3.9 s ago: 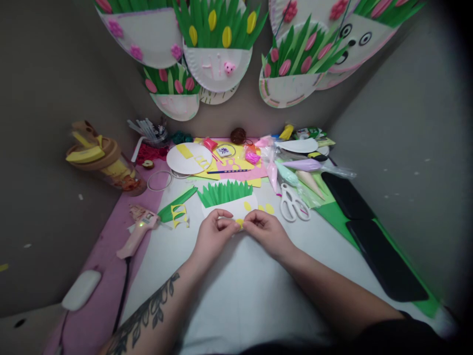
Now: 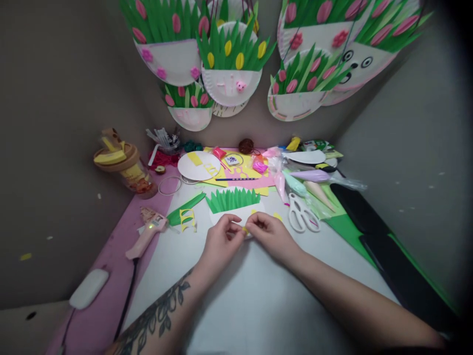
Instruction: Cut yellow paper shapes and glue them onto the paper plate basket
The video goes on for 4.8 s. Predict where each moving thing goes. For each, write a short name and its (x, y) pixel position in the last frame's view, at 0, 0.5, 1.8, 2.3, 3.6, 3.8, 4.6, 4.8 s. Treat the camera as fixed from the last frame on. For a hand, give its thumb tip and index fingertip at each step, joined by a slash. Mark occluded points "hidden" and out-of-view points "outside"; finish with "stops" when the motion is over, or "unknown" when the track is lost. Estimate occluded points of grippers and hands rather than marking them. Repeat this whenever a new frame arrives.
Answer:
yellow paper petal: (245, 231) (242, 227) (257, 231) (251, 232) (242, 241) stops
left hand: (245, 230)/(240, 221) (240, 228)/(234, 221) (238, 229)/(238, 230) (250, 232)/(248, 235) (226, 236)/(228, 242) (209, 224)/(210, 227) unknown
right hand: (247, 225)/(249, 229) (246, 223)/(248, 227) (258, 226)/(262, 233) (251, 227)/(255, 236) (250, 241)/(253, 247) (249, 243)/(252, 249) stops

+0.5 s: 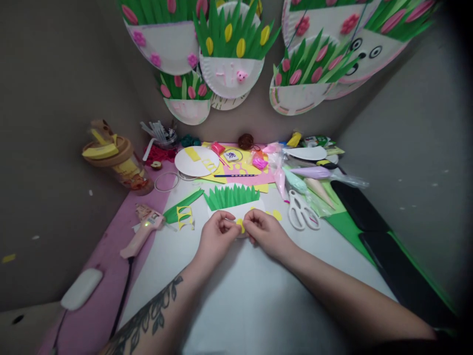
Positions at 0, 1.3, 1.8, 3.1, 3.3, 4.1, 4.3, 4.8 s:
thin white tape roll: (166, 181) (166, 181) (166, 181) (166, 181) (166, 181) (171, 183) (173, 183) (257, 212)
yellow paper petal: (241, 226) (256, 229) (250, 231) (241, 239) stops
left hand: (239, 226)/(232, 219) (237, 227)/(237, 228) (250, 231)/(248, 234) (224, 234)/(226, 240) (207, 222)/(208, 226) unknown
right hand: (245, 222)/(248, 226) (257, 224)/(261, 232) (250, 225)/(254, 234) (249, 240)/(252, 245) (248, 241)/(252, 248) (245, 242)/(248, 249) (247, 242)/(250, 250) (272, 219)/(269, 204)

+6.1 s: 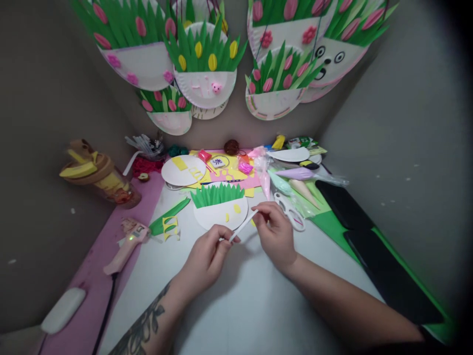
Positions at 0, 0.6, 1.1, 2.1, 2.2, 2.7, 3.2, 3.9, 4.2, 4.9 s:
thin white tape roll: (243, 225) (239, 225) (237, 227) (236, 233) (236, 231) (236, 235) (233, 226) (229, 226) stops
left hand: (228, 240)/(234, 242) (224, 236)/(232, 240) (220, 232)/(228, 238) (223, 238)/(232, 240) (221, 236)/(229, 237) (225, 240)/(233, 238) (229, 243)/(234, 243) (230, 244)/(234, 244) (229, 243)/(233, 243) (226, 239)/(234, 235)
right hand: (257, 213)/(252, 211) (257, 217)/(248, 212) (254, 222)/(247, 214) (247, 229)/(244, 223) (251, 226)/(248, 219) (249, 229)/(243, 226) (250, 227)/(245, 232) (249, 228)/(247, 231) (249, 230)/(242, 231) (247, 232)/(241, 233)

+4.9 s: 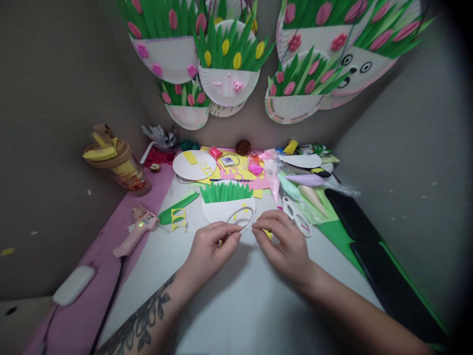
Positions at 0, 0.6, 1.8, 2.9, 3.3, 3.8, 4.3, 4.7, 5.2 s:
thin white tape roll: (239, 220) (242, 221) (167, 190) stops
folded yellow paper petal: hidden hidden (224, 243) (250, 238) (249, 239) (240, 226) (237, 222) (231, 222) (231, 221)
left hand: (237, 235)/(244, 232) (237, 235)/(239, 239) (221, 241)/(225, 239) (252, 242)/(249, 254) (250, 238)/(244, 247) (242, 230)/(238, 236) (238, 226)/(235, 234) (232, 221)/(230, 231) (232, 220)/(230, 230)
right hand: (259, 230)/(254, 230) (256, 237)/(252, 241) (258, 240)/(255, 243) (257, 243)/(254, 244) (268, 253)/(267, 242) outside (404, 282)/(427, 258) (340, 216)/(364, 202) (329, 207)/(354, 200)

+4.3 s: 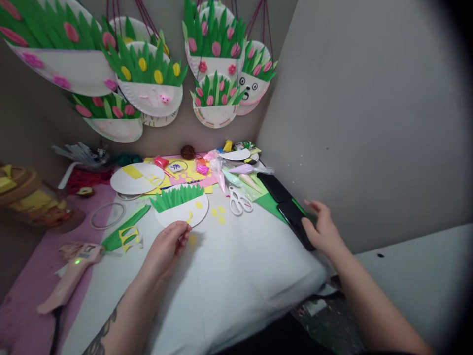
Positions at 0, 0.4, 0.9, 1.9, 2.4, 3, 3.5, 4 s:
folded yellow paper petal: (189, 220) (185, 221) (183, 221) (181, 220) (202, 230) (204, 234) (207, 234) hidden
left hand: (189, 222)/(190, 231) (184, 221)/(185, 231) (183, 220)/(185, 230) (181, 220)/(182, 229) (201, 230)/(199, 238) (204, 237)/(204, 243) (205, 236)/(205, 240) (197, 233)/(197, 239)
right hand: (303, 220)/(308, 201) (268, 192)/(279, 178) (262, 188)/(274, 178) (282, 196)/(286, 180) (206, 236)/(202, 219) (208, 234)/(205, 223) (210, 233)/(209, 221) (212, 229)/(212, 217)

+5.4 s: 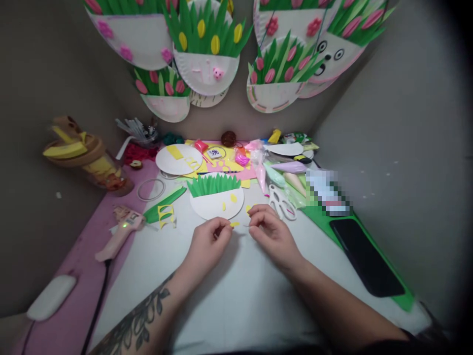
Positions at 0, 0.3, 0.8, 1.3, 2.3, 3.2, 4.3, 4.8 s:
yellow paper petal: (236, 224) (240, 230) (240, 230) (240, 231) (239, 235) (246, 222) (241, 230) (236, 231)
folded yellow paper petal: (232, 225) (238, 230) (239, 231) (240, 231) (239, 235) (246, 222) (240, 230) (236, 231)
left hand: (230, 227)/(232, 233) (233, 232)/(237, 236) (235, 233)/(239, 237) (240, 233)/(244, 237) (234, 232)/(234, 238) (247, 247)/(252, 250) (236, 231)/(238, 237) (233, 233)/(237, 234)
right hand: (250, 227)/(252, 229) (245, 230)/(247, 234) (245, 228)/(247, 232) (245, 230)/(245, 232) (247, 234)/(242, 237) (250, 220)/(249, 224) (246, 227)/(249, 234) (242, 233)/(238, 233)

